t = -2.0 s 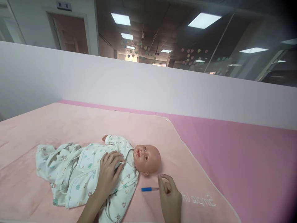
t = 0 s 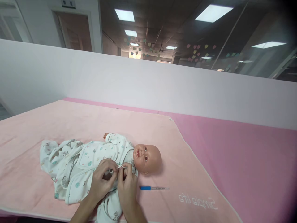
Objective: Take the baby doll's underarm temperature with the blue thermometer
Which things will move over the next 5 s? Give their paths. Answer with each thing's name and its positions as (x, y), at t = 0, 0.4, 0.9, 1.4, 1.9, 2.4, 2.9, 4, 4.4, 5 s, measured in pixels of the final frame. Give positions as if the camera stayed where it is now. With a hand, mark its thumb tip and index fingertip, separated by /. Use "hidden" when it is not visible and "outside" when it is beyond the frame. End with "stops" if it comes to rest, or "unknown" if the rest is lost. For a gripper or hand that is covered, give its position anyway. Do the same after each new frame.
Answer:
baby doll in white patterned onesie: (104, 168) (104, 168) (104, 169) (104, 169) (104, 169) (104, 169) (104, 169) (102, 169) (96, 168) (86, 163)
left hand: (116, 169)/(115, 172) (117, 171)/(116, 176) (117, 171)/(118, 173) (115, 171)/(117, 172) (106, 166)/(110, 163) (105, 166)/(107, 165) (108, 163)/(110, 160) (92, 172)/(95, 169) (89, 171)/(93, 164) (90, 170)/(96, 159)

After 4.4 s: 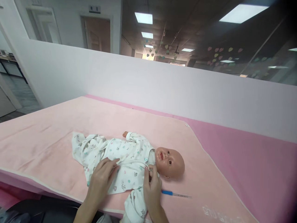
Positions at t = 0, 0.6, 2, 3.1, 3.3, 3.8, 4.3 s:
glass thermometer with blue cap: (176, 195) (176, 195) (176, 195) (176, 195) (176, 195) (174, 196) (192, 182)
baby doll in white patterned onesie: (125, 165) (120, 160) (119, 163) (121, 165) stops
left hand: (116, 167)/(119, 160) (117, 166)/(122, 157) (115, 167)/(117, 161) (108, 165)/(107, 165) (112, 157)/(113, 155) (146, 159)/(146, 157) (140, 144)/(137, 149)
right hand: (147, 167)/(145, 171) (144, 165)/(145, 170) (149, 168)/(147, 171) (155, 165)/(152, 170) (156, 169)/(152, 170) (192, 204)/(184, 192) (208, 195)/(200, 192)

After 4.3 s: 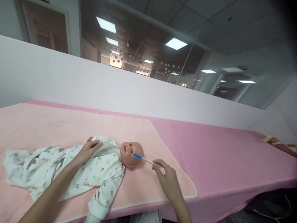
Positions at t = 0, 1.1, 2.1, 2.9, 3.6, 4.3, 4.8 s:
baby doll in white patterned onesie: (86, 168) (91, 168) (90, 167) (88, 169) (87, 169) (88, 169) (91, 166)
left hand: (104, 142)/(102, 148) (100, 139)/(102, 137) (98, 145)/(103, 141) (98, 144)/(102, 140) (98, 145)/(103, 141) (99, 144)/(103, 140) (112, 156)/(116, 150)
right hand: (153, 163)/(150, 164) (109, 144)/(107, 144) (136, 138)/(132, 140) (141, 137)/(136, 136) (138, 138)/(133, 139) (139, 137)/(135, 136) (136, 138)/(131, 141)

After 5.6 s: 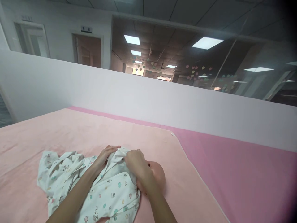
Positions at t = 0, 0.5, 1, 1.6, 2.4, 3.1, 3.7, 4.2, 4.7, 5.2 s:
glass thermometer with blue cap: hidden (138, 140) (139, 179) (157, 219) stops
baby doll in white patterned onesie: (104, 183) (103, 184) (101, 187) (98, 187) (99, 186) (99, 187) (99, 186) (99, 189) stops
left hand: (118, 148)/(120, 146) (127, 168)/(130, 167) (125, 161)/(127, 163) (125, 165)/(128, 162) (126, 173)/(129, 172) (125, 174)/(129, 173) (125, 172)/(126, 169) (116, 182)/(123, 165) (112, 172)/(116, 169) (114, 175)/(116, 177)
right hand: (127, 156)/(128, 161) (153, 139)/(150, 143) (158, 168)/(154, 178) (168, 217)/(168, 222) (127, 177)/(125, 176) (127, 176)/(125, 174) (125, 176)/(126, 174) (126, 175)/(125, 167) (117, 178)/(115, 178) (118, 177)/(115, 176)

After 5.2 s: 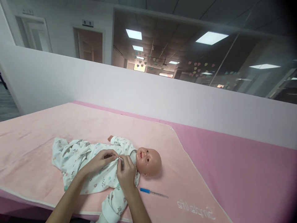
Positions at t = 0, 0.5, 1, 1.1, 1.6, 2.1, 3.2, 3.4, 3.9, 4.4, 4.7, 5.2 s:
left hand: (118, 156)/(119, 159) (117, 160)/(119, 158) (117, 160)/(120, 156) (117, 160)/(120, 157) (114, 155)/(114, 161) (116, 159)/(119, 159) (106, 167)/(109, 164) (106, 163)/(108, 161) (106, 167)/(108, 163) (105, 167)/(105, 165) stops
right hand: (121, 159)/(118, 158) (122, 158)/(119, 157) (122, 157)/(119, 157) (122, 157)/(119, 157) (123, 157)/(121, 158) (128, 157)/(126, 155) (111, 169)/(106, 163) (110, 167)/(107, 165) (112, 163)/(109, 161) (108, 166)/(107, 164) (108, 164)/(107, 165) (109, 164)/(108, 165)

